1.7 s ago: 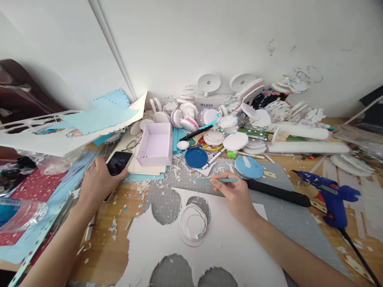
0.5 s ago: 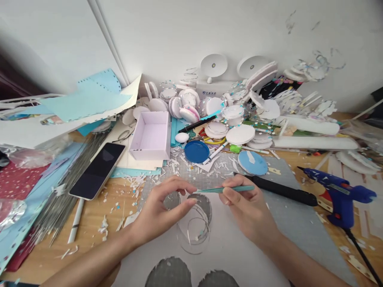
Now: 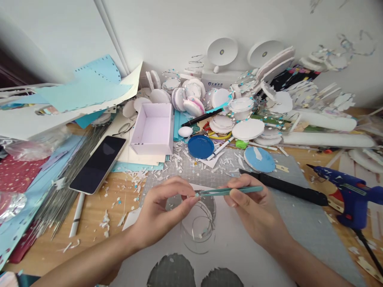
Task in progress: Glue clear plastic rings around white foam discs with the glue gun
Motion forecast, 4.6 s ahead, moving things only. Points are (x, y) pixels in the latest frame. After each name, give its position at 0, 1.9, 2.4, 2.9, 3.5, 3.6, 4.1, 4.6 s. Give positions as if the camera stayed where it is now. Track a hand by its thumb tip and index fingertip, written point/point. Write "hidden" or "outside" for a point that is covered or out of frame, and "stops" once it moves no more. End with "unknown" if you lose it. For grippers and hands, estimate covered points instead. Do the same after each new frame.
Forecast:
teal tweezers: (230, 191) (174, 234) (169, 228) (183, 239) (191, 248) stops
blue hot glue gun: (351, 191) (351, 191) (372, 190) outside (255, 196) stops
left hand: (195, 200)/(198, 204) (177, 189)/(175, 216) (174, 185)/(175, 209) (191, 204)/(187, 229) (201, 217)/(194, 243) (202, 217)/(193, 245) (203, 219)/(192, 248) (202, 221)/(190, 249)

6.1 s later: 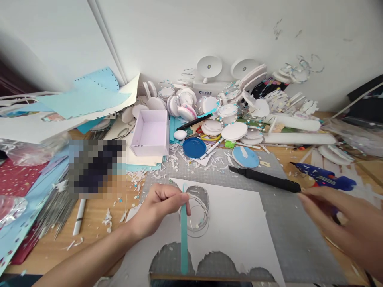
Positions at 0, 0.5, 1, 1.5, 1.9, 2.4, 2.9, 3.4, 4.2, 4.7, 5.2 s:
teal tweezers: (184, 230) (190, 222) (252, 195) (243, 189) (250, 197) (250, 209) (249, 212) (247, 199) (235, 195) stops
white foam disc with coiled rings: (195, 215) (195, 215) (195, 215) (194, 209) (199, 205) (199, 209) (199, 210) (199, 210) (198, 211) (198, 214) (198, 216)
left hand: (188, 195)/(189, 218) (184, 186)/(162, 206) (193, 205)/(197, 191) (191, 201)/(195, 200) (190, 200)/(194, 196) (192, 208)/(199, 201) (193, 207)/(202, 202) (192, 208)/(201, 203) (193, 209)/(202, 205) stops
right hand: (286, 198)/(286, 194) (187, 205)/(183, 209) (226, 183)/(234, 194) (230, 183)/(237, 185) (237, 190)/(246, 194) (233, 204)/(245, 208) (230, 206)/(243, 210) (232, 196)/(239, 199) (224, 193)/(232, 195) (225, 191)/(230, 193) (224, 192)/(228, 193)

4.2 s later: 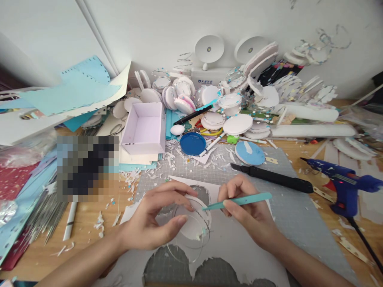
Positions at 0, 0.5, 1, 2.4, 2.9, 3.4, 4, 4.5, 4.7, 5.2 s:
teal tweezers: (238, 202) (236, 200) (236, 201) (261, 166) (256, 171) (249, 171) (228, 203) (227, 200) (227, 199) (233, 188)
white foam disc with coiled rings: (194, 221) (194, 225) (193, 226) (186, 216) (186, 211) (187, 220) stops
left hand: (187, 219)/(198, 213) (187, 221)/(197, 216) (188, 221)/(199, 216) (191, 260)/(201, 194) (179, 227)/(198, 198) (189, 273)/(205, 195) (193, 207)/(200, 208) (191, 204)/(201, 209) (192, 206)/(200, 211) (187, 212)/(195, 197)
right hand: (225, 199)/(233, 201) (225, 196)/(232, 199) (225, 197)/(229, 199) (246, 162)/(256, 164) (243, 166)/(249, 171) (240, 168)/(246, 173) (220, 203)/(234, 206) (222, 200)/(235, 201) (221, 200)/(234, 201) (233, 185)/(244, 189)

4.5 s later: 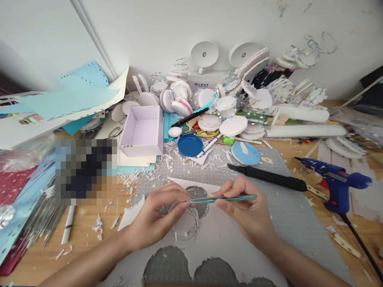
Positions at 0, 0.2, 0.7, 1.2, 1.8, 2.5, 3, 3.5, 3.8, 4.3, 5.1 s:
teal tweezers: (223, 199) (223, 199) (229, 187) (242, 190) (251, 192) (181, 263) (176, 255) (180, 242) (179, 247) (184, 249) (184, 251)
blue hot glue gun: (336, 179) (336, 179) (336, 179) (336, 179) (336, 179) (336, 179) (341, 178) (317, 162) (250, 191) (243, 196) (241, 198)
white foam disc with coiled rings: (184, 220) (184, 220) (184, 220) (190, 209) (194, 197) stops
left hand: (188, 204)/(198, 208) (189, 206)/(197, 211) (184, 212)/(192, 197) (196, 227)/(201, 201) (202, 208)/(201, 205) (188, 226)/(177, 253) (184, 218)/(176, 242) (185, 218)/(167, 233) (181, 225)/(165, 235) (184, 235)/(169, 244) (184, 236)/(169, 245)
right hand: (218, 200)/(230, 200) (217, 200)/(229, 200) (228, 185)/(239, 189) (243, 189)/(249, 192) (245, 192)/(257, 197) (313, 205)/(318, 199) (332, 183)/(353, 195) (282, 174)/(296, 180) (235, 198)/(234, 191) (232, 201)/(228, 202) (230, 203)/(228, 203)

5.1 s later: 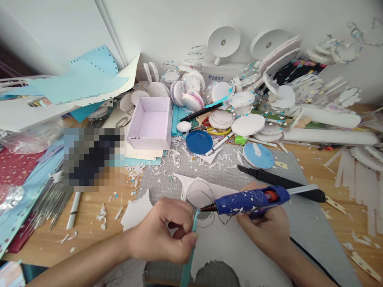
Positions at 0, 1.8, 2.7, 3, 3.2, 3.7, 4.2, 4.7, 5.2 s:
teal tweezers: (190, 254) (191, 254) (293, 209) (256, 176) (252, 178) (261, 189) (258, 193) stops
blue hot glue gun: (253, 203) (341, 175) stops
white foam disc with coiled rings: (200, 197) (200, 197) (200, 197) (200, 197) (202, 196) (210, 208) (212, 213) stops
left hand: (190, 237)/(174, 245) (198, 224)/(184, 246) (186, 172)/(196, 176) (194, 182)/(198, 178) (196, 189)/(199, 180) (207, 198)/(199, 191) (211, 202)/(201, 194) stops
right hand: (239, 206)/(238, 207) (323, 232)/(323, 213) (260, 191)/(269, 194) (251, 175)/(251, 178) (247, 176)/(247, 180) (252, 187)/(256, 193) (247, 192)/(250, 198) (247, 194)/(251, 200) (246, 192)/(248, 197)

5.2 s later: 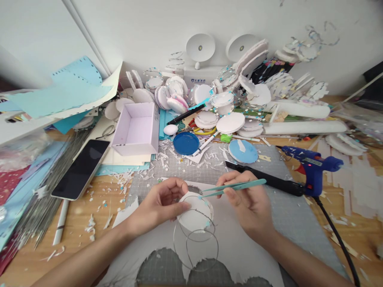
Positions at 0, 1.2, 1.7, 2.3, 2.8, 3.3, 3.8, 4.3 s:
teal tweezers: (235, 187) (223, 187) (221, 187) (221, 186) (223, 184) (223, 183) (234, 171) (231, 177)
white foam disc with coiled rings: (195, 214) (195, 217) (195, 217) (194, 217) (192, 209) (193, 208) (182, 201) (181, 196)
left hand: (193, 204)/(187, 196) (193, 208)/(190, 200) (194, 208)/(190, 200) (194, 208)/(191, 200) (192, 192)/(187, 201) (190, 189)/(186, 200) (181, 187)/(189, 181) (169, 179)/(183, 173)
right hand: (226, 188)/(227, 192) (220, 185)/(222, 190) (218, 184)/(220, 190) (217, 183)/(219, 190) (220, 180)/(221, 186) (221, 179)/(225, 185) (233, 165)/(235, 171) (223, 175)/(232, 182)

